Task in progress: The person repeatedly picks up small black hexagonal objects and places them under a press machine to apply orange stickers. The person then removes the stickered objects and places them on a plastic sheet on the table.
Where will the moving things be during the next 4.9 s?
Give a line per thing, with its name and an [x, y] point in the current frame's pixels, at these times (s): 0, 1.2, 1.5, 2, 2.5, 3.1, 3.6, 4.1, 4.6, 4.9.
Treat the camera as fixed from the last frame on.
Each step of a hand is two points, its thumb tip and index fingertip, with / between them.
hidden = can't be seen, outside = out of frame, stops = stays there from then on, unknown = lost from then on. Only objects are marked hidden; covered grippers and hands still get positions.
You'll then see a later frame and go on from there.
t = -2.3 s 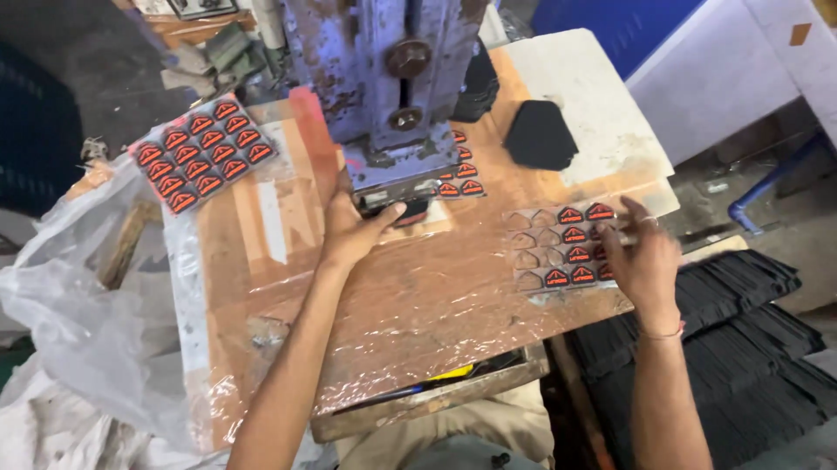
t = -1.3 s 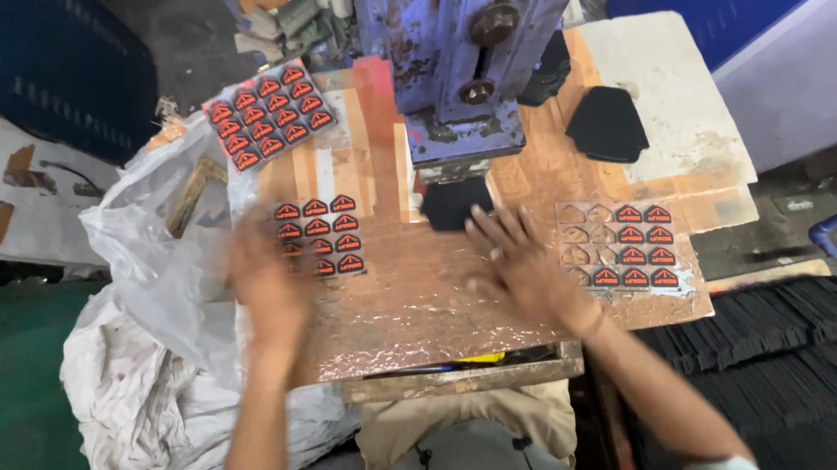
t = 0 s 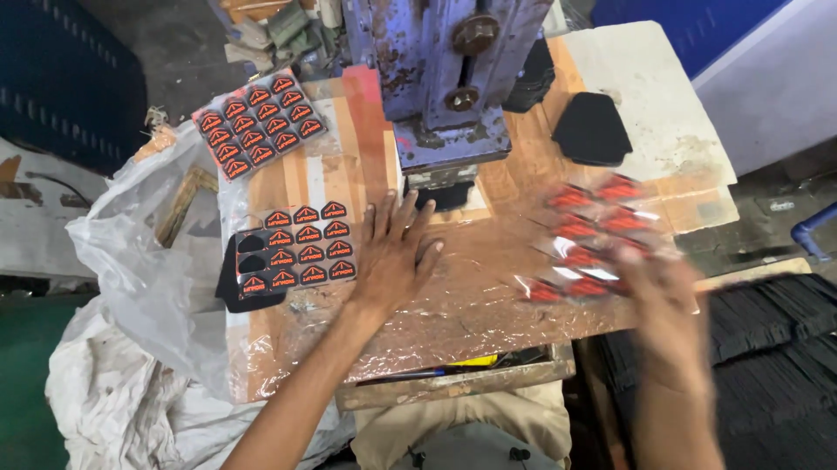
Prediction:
clear sheet of orange stickers: [582, 242] [484, 170] [487, 174] [487, 174] [487, 174] [487, 174] [487, 174] [482, 167] [354, 245] [283, 259]
clear sheet of orange stickers: [296, 248] [296, 248] [296, 248] [290, 315] [442, 252] [521, 421] [590, 238] [608, 244] [617, 247] [617, 247]
black hexagonal fabric piece: [246, 272] [246, 272] [246, 272] [259, 320] [423, 281] [437, 283] [186, 244] hidden hidden hidden
black hexagonal fabric piece: [442, 196] [444, 192] [440, 195] [440, 195] [440, 195] [440, 195] [440, 195] [439, 191] [326, 269] [258, 281]
black hexagonal fabric piece: [592, 128] [592, 128] [592, 128] [592, 128] [592, 128] [592, 128] [592, 128] [592, 128] [595, 125] [462, 245]
left hand: [436, 245]/[429, 202] [440, 245]/[419, 198] [412, 254]/[392, 207] [273, 345]/[246, 325] [400, 232]/[400, 231] [443, 257]/[424, 251] [281, 239]/[263, 213] [439, 186]/[397, 126] [334, 285]/[295, 229] [278, 282]/[197, 236]
right hand: [620, 257]/[612, 247] [500, 169]/[494, 146] [514, 183]/[508, 155] [460, 311]/[458, 248] [465, 256]/[451, 233] [537, 395]/[531, 399] [618, 237]/[629, 225] [639, 216]/[679, 183] [616, 158]/[609, 146] [502, 304]/[500, 265]

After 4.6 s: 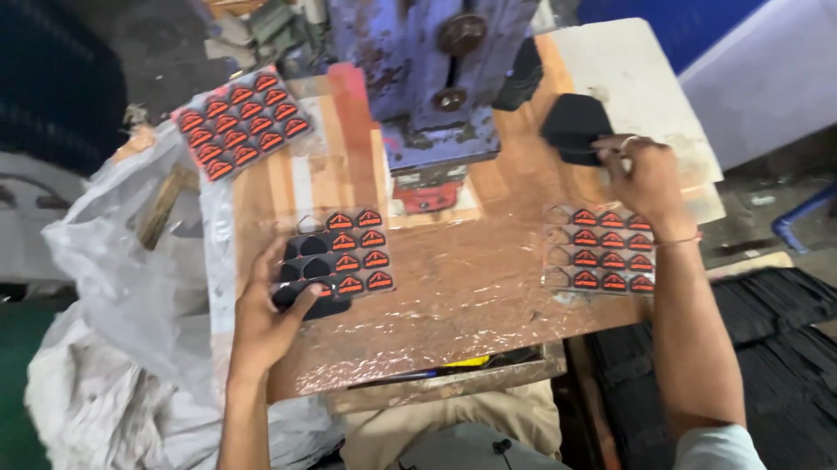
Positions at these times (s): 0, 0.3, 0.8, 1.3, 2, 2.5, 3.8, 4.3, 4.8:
clear sheet of orange stickers: [337, 253] [265, 269] [252, 271] [252, 271] [252, 271] [252, 271] [300, 330] [405, 251] [548, 285]
clear sheet of orange stickers: [600, 249] [600, 249] [600, 249] [600, 249] [446, 220] [441, 208] stops
black hexagonal fabric piece: [309, 278] [240, 292] [236, 292] [236, 292] [236, 292] [236, 292] [262, 353] [395, 264] [387, 253]
black hexagonal fabric piece: [577, 128] [446, 250] [430, 201] [425, 194] [423, 187] [426, 197] [419, 193] stops
left hand: [318, 293]/[277, 237] [262, 291]/[177, 247] [422, 243]/[407, 198] [419, 243]/[405, 202] [410, 242]/[400, 200] [399, 238]/[403, 199] [286, 369]/[251, 346] [392, 255]/[394, 237] [430, 279]/[424, 255]
right hand: [598, 160]/[591, 147] [488, 308]/[485, 269] [450, 243]/[450, 195] [515, 242]/[531, 206] [483, 207]/[480, 174] [480, 195]/[496, 156] [463, 317]/[463, 264] [442, 247]/[424, 232] [562, 294]/[559, 288]

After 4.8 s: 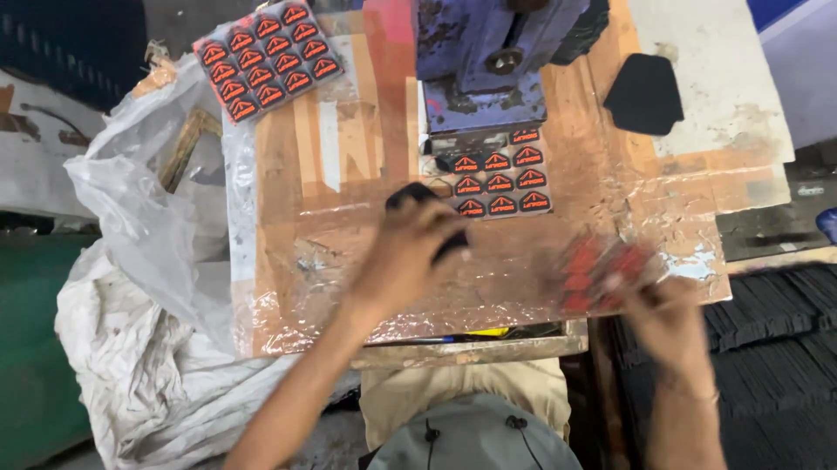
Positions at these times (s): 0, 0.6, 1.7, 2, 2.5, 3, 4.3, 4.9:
clear sheet of orange stickers: [595, 274] [618, 214] [659, 235] [659, 235] [659, 235] [674, 246] [464, 182] [459, 180]
clear sheet of orange stickers: [487, 178] [487, 178] [487, 178] [487, 178] [487, 178] [487, 178] [487, 178] [314, 248]
black hexagonal fabric piece: [462, 161] [462, 161] [274, 194] [269, 198] [269, 198] [269, 198] [269, 198] [278, 192]
black hexagonal fabric piece: [645, 94] [645, 94] [500, 209] [470, 156] [472, 157] [472, 160] [476, 160] [468, 161]
left hand: [468, 253]/[462, 227] [403, 161]/[369, 115] [308, 199]/[240, 151] [458, 201]/[442, 145] [458, 206]/[445, 159] [458, 209]/[450, 166] [446, 212]/[451, 162] [311, 208]/[250, 170]
right hand: [605, 283]/[602, 277] [656, 227]/[668, 220] [489, 304]/[506, 241] [481, 221]/[488, 158] [495, 213]/[497, 162] [710, 257]/[735, 254] [518, 181]/[522, 142] [556, 234]/[556, 204]

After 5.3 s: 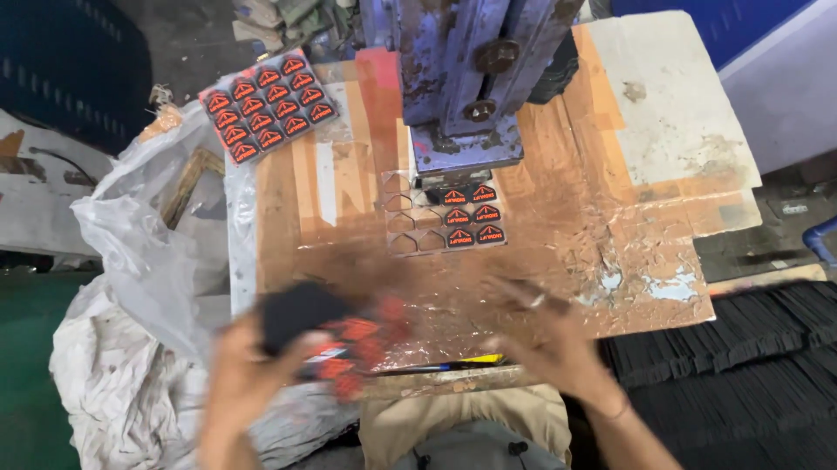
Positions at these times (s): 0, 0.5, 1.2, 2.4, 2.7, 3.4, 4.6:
clear sheet of orange stickers: [445, 211] [445, 211] [445, 211] [360, 270] [363, 271] [306, 270] [292, 276]
clear sheet of orange stickers: [347, 350] [425, 380] [576, 256] [605, 246] stops
black hexagonal fabric piece: [301, 320] [419, 259] hidden hidden hidden hidden hidden
black hexagonal fabric piece: [452, 193] [452, 193] [452, 193] [333, 214] [336, 213] [298, 213] [285, 218]
black hexagonal fabric piece: hidden hidden hidden hidden hidden [513, 236] [459, 185]
stack of black hexagonal pieces: [556, 70] [556, 70] [556, 70] [556, 68] [639, 104] [645, 114] [645, 114]
left hand: [321, 328]/[304, 304] [422, 248]/[411, 242] [205, 236]/[152, 224] [343, 259]/[328, 207] [344, 259]/[330, 210] [304, 261]/[281, 211] [444, 236]/[433, 192]
right hand: [485, 324]/[486, 271] [453, 394]/[440, 388] [621, 223]/[634, 200] [554, 45]/[571, 38] [645, 108]/[673, 91] [548, 289]/[551, 256] [573, 255]/[635, 209]

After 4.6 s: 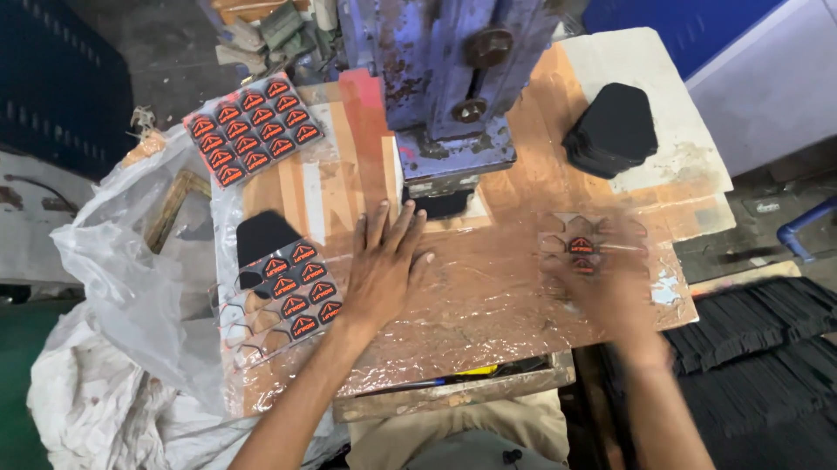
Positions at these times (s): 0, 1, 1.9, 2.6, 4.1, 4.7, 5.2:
clear sheet of orange stickers: [277, 303] [277, 303] [277, 303] [386, 348] [561, 266] [600, 265] [600, 265]
clear sheet of orange stickers: [587, 252] [460, 207] [459, 210] [456, 209] [456, 209] [433, 222] [291, 287]
black hexagonal fabric piece: [267, 245] [267, 245] [267, 245] [363, 302] hidden hidden hidden
black hexagonal fabric piece: [442, 205] [441, 204] [444, 206] [436, 205] [436, 205] [389, 183] [256, 256]
black hexagonal fabric piece: hidden hidden hidden hidden hidden [613, 123] [452, 255]
left hand: [430, 255]/[417, 212] [421, 249]/[412, 210] [423, 253]/[419, 214] [362, 322]/[352, 299] [350, 216]/[297, 172] [415, 213]/[388, 158] [287, 267]/[228, 224]
right hand: [557, 268]/[613, 221] [499, 202]/[499, 176] [500, 206]/[500, 174] [460, 318]/[459, 274] [621, 236]/[624, 224] [619, 167]/[630, 139] [466, 341]/[472, 280]

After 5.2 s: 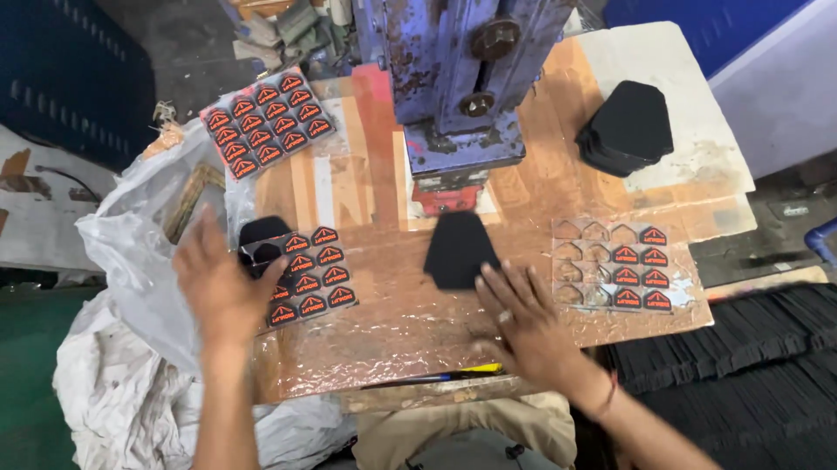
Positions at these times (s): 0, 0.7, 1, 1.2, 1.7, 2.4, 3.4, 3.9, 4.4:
clear sheet of orange stickers: [611, 266] [611, 266] [611, 266] [623, 266] [435, 248] [437, 204] stops
clear sheet of orange stickers: [299, 277] [291, 272] [291, 272] [291, 272] [291, 272] [291, 272] [259, 304] [440, 288] [509, 384]
black hexagonal fabric piece: [265, 245] [263, 245] [263, 245] [263, 245] [263, 245] [263, 245] [216, 272] [408, 259] [421, 274]
black hexagonal fabric piece: [460, 249] [449, 198] [450, 195] [450, 198] [452, 185] [449, 200] stops
left hand: [297, 257]/[240, 213] [442, 244]/[427, 200] [439, 240]/[425, 200] [437, 243]/[423, 202] [438, 256]/[430, 203] [429, 243]/[426, 202] [250, 288]/[219, 278] [402, 248]/[374, 208] [441, 260]/[433, 264]
right hand: [472, 336]/[481, 276] [472, 245]/[471, 203] [485, 256]/[494, 228] [639, 271]/[681, 252] [515, 254]/[505, 245] [488, 209]/[492, 174] [537, 280]/[538, 250] [475, 253]/[459, 243] [537, 349]/[522, 351]

